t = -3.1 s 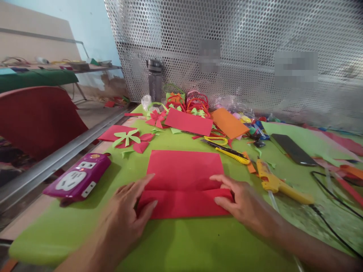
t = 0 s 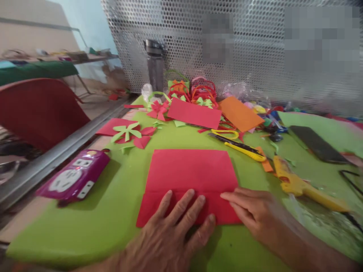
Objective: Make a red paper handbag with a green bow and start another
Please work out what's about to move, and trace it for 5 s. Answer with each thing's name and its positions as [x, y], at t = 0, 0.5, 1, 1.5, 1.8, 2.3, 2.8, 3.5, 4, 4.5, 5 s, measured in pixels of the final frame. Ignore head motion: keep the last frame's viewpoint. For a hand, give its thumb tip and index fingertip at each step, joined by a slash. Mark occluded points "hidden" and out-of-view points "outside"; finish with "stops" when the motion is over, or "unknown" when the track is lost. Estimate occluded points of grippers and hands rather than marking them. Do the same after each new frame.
red paper sheet: [191, 186] [194, 189] [194, 189] [194, 189] [194, 188] [188, 186] [189, 186] [188, 186] [189, 186] [190, 172] [193, 168]
left hand: [194, 246]/[213, 218] [194, 253]/[205, 216] [189, 246]/[204, 213] [190, 245]/[205, 212] [192, 245]/[205, 211] [197, 264]/[209, 215] outside/[209, 217] outside/[216, 215] outside/[217, 224] [202, 263]/[208, 199] [207, 267]/[210, 195]
right hand: [234, 199]/[218, 203] [234, 200]/[217, 199] [234, 199]/[217, 198] [234, 200]/[217, 198] [234, 200]/[217, 198] [234, 199]/[219, 202] [242, 200]/[228, 192] [231, 225]/[214, 208] [244, 233]/[228, 212] [273, 219]/[241, 204] [231, 209]/[211, 200]

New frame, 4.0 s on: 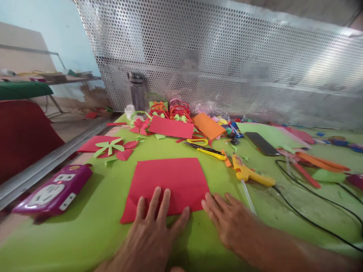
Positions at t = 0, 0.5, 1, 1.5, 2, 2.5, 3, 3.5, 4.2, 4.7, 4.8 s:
red paper sheet: [168, 187] [168, 174] [171, 170] [171, 172] [170, 170] [164, 167] [162, 167] [166, 166] [177, 164] stops
left hand: outside/[189, 211] [178, 245]/[183, 194] [181, 245]/[184, 189] [130, 247]/[136, 195] [178, 226]/[184, 184] [176, 217]/[180, 181] [174, 224]/[180, 182] [172, 223]/[179, 183] [169, 178]/[169, 179] [178, 188]/[169, 186] [179, 188]/[168, 185]
right hand: [214, 218]/[201, 204] [228, 198]/[207, 193] [202, 200]/[188, 196] [207, 199]/[188, 196] [201, 186]/[190, 190] [182, 180]/[186, 181] [186, 182]/[193, 180] [204, 177]/[211, 178] [188, 205]/[186, 190] [186, 206]/[180, 188] [186, 206]/[181, 188]

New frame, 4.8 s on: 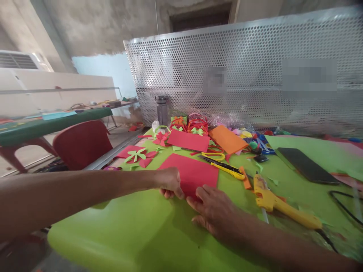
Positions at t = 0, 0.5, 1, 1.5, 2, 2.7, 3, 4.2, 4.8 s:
red paper sheet: [189, 175] [187, 177] [186, 176] [188, 176] [188, 176] [184, 176] [182, 175] [177, 176] [164, 173]
left hand: [185, 201]/[176, 196] [161, 183]/[154, 185] [150, 177]/[148, 178] [183, 198]/[171, 197] [167, 189]/[155, 187] [167, 209]/[175, 183] [168, 223]/[179, 188] [159, 202]/[171, 188] [151, 217]/[163, 193]
right hand: [191, 223]/[189, 202] [190, 221]/[188, 201] [190, 221]/[189, 202] [191, 221]/[190, 202] [191, 221]/[190, 204] [192, 222]/[189, 203] [191, 222]/[186, 201] [207, 197]/[208, 197] [182, 203]/[171, 194]

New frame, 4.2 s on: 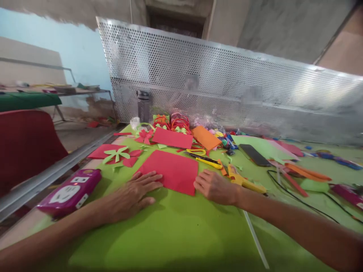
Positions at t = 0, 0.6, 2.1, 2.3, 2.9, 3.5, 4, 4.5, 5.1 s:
red paper sheet: [169, 172] [156, 170] [167, 200] [163, 199] [167, 193] [170, 188] [167, 187] [164, 186] [168, 187]
left hand: [154, 199]/[164, 185] [149, 214]/[157, 190] [158, 174]/[175, 169] [166, 170]/[169, 172] [156, 233]/[164, 226] [150, 201]/[160, 187] [179, 225]/[176, 188] [179, 233]/[176, 190] [180, 237]/[180, 188]
right hand: [198, 187]/[197, 187] [176, 195]/[164, 190] [197, 189]/[189, 183] [191, 199]/[185, 194] [189, 223]/[182, 219] [185, 195]/[194, 200] [184, 189]/[189, 194] [184, 188]/[190, 190] [197, 186]/[200, 188]

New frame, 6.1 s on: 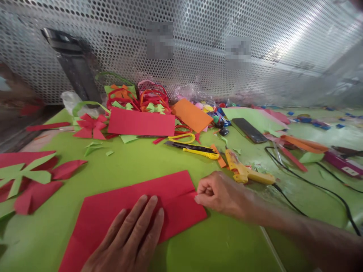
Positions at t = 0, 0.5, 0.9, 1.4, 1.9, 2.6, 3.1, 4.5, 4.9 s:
red paper sheet: [139, 216] [138, 218] [138, 218] [138, 218] [138, 218] [141, 218] [139, 217] [133, 221] [139, 219]
left hand: [147, 249]/[164, 216] [146, 246]/[165, 214] [159, 261]/[168, 216] [157, 257]/[166, 216] [156, 254]/[167, 214] outside/[162, 219] outside/[161, 219] outside/[158, 207] outside/[159, 207]
right hand: [200, 198]/[210, 204] [200, 197]/[211, 203] [200, 197]/[211, 204] [201, 196]/[208, 202] [203, 189]/[205, 197] outside/[173, 225] [180, 271]/[182, 228] [173, 237]/[187, 245] [202, 219]/[221, 228]

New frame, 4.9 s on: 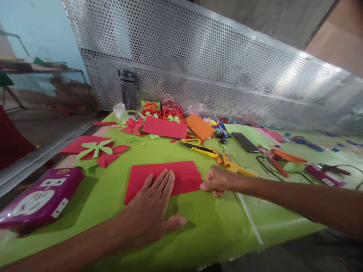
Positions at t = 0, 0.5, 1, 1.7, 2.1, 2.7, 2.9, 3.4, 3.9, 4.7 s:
red paper sheet: [163, 180] [170, 181] [171, 180] [173, 179] [176, 177] [175, 179] [174, 180] [172, 180] stops
left hand: [179, 218]/[176, 175] [181, 224]/[180, 180] [178, 220]/[176, 177] [150, 182]/[143, 179] [175, 197]/[166, 197] unknown
right hand: [202, 189]/[214, 192] [188, 177]/[187, 177] [178, 192]/[182, 191] [177, 193]/[181, 189] [175, 193]/[179, 188] [176, 193]/[179, 189] [176, 193]/[179, 189] [176, 192]/[180, 190] [178, 187]/[179, 189] [177, 190]/[171, 173]

